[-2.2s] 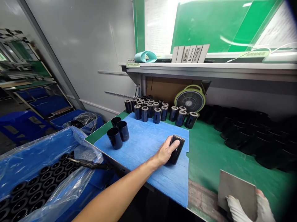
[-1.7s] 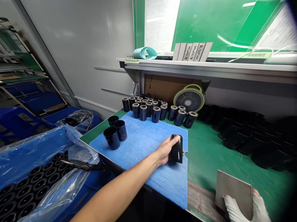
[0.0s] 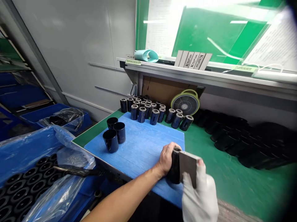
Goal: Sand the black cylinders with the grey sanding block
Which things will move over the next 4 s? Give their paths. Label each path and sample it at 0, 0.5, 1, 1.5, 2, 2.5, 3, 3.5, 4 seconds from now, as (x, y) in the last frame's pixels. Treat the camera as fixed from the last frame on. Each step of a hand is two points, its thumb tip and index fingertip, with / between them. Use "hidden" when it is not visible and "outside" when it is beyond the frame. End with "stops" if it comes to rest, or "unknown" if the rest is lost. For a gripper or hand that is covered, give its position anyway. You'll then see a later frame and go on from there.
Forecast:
glossy black cylinder: (175, 165) (174, 162) (176, 162) (180, 174) (174, 160) (175, 170) (171, 174) (172, 173) (176, 165)
grey sanding block: (189, 169) (187, 162) (190, 145) (201, 183) (212, 179) (206, 188) (180, 180) (182, 186) (196, 154)
left hand: (172, 140)/(181, 150) (172, 139)/(182, 150) (172, 139)/(182, 150) (179, 145)/(189, 158) (169, 137)/(177, 144) (176, 184)/(171, 163) (178, 182)/(176, 168) (177, 180)/(177, 170) (174, 177)/(174, 158)
right hand: (186, 161)/(201, 148) (186, 163)/(201, 151) (188, 162)/(204, 151) (196, 169)/(214, 154) (206, 188)/(227, 177) (203, 191)/(216, 177) (183, 184)/(190, 164) (182, 183)/(186, 163) (193, 160)/(206, 146)

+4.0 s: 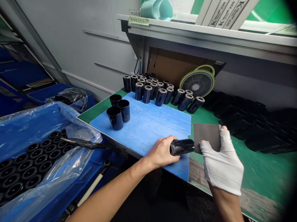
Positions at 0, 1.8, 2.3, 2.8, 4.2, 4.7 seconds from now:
glossy black cylinder: (182, 147) (174, 149) (180, 149) (172, 148) (177, 149) (178, 145)
grey sanding block: (207, 138) (186, 152) (221, 121) (180, 136) (187, 161) (204, 136)
left hand: (179, 157)/(181, 140) (182, 157)/(182, 149) (177, 160)/(178, 143) (176, 158)/(178, 147) (175, 157)/(179, 148) (175, 156)/(177, 142)
right hand: (203, 143)/(221, 130) (192, 156)/(204, 139) (225, 114)/(225, 99) (186, 156)/(191, 137) (185, 156)/(189, 139) (204, 144)/(215, 129)

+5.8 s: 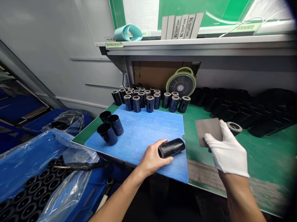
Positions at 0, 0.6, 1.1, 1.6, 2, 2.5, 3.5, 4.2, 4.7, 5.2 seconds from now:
grey sanding block: (209, 132) (176, 137) (207, 136) (202, 160) (177, 141) (183, 161) (180, 168) (190, 99) (173, 129) (177, 147)
left hand: (172, 160)/(169, 142) (171, 161)/(171, 143) (169, 158)/(167, 142) (170, 123)/(173, 130) (163, 125)/(172, 132) unknown
right hand: (205, 132)/(219, 121) (185, 149)/(186, 134) (202, 132)/(214, 121) (201, 162)/(216, 149) (185, 158)/(189, 142) (184, 154)/(187, 136) (182, 151)/(183, 132) (185, 99)/(195, 82) (180, 147)/(184, 129) unknown

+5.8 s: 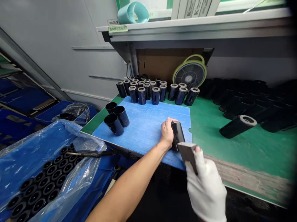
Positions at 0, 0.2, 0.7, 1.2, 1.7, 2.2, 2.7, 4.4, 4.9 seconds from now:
glossy black cylinder: (178, 136) (174, 133) (178, 138) (182, 151) (178, 145) (176, 148) (176, 149) (173, 130) (176, 126)
grey sanding block: (189, 158) (181, 130) (222, 134) (218, 163) (195, 134) (187, 146) (191, 149) hidden hidden
left hand: (168, 115)/(176, 122) (167, 116)/(176, 121) (177, 126)/(177, 122) (184, 160)/(182, 142) (182, 158)/(178, 142) (178, 157)/(178, 140) (178, 156)/(177, 139) (187, 134)/(179, 125) (184, 121)/(176, 113)
right hand: (188, 147)/(193, 131) (186, 144)/(190, 128) (220, 131)/(234, 120) (213, 169)/(225, 150) (205, 158)/(199, 137) (195, 157)/(191, 134) (200, 145)/(200, 129) unknown

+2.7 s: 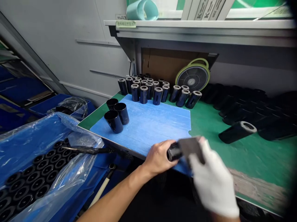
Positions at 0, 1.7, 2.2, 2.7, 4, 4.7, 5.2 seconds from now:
glossy black cylinder: (176, 151) (175, 131) (178, 128) (181, 131) (182, 135) (182, 134) (187, 138)
grey sanding block: (192, 152) hidden hidden (215, 141) (201, 128) (217, 145) (204, 131)
left hand: (178, 158)/(178, 141) (189, 137)/(181, 127) (187, 123)/(179, 115) (186, 118)/(186, 119) (176, 117)/(188, 127) (176, 115)/(187, 126) (182, 121)/(192, 133)

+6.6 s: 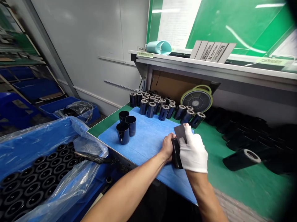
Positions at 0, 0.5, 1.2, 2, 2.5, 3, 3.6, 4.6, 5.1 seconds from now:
glossy black cylinder: (177, 154) (180, 156) (187, 168) (185, 167) (181, 168) (183, 167) (183, 166) (186, 171) (184, 170)
grey sanding block: (181, 135) (193, 152) (217, 186) (192, 183) (189, 165) (195, 164) (196, 165) (199, 184) (193, 185)
left hand: (174, 134)/(180, 141) (175, 132)/(181, 143) (190, 180)/(186, 162) (187, 174)/(186, 165) (187, 176)/(185, 166) (188, 179)/(187, 163) (188, 179)/(187, 164) (186, 179)/(188, 165) (186, 176)/(187, 166)

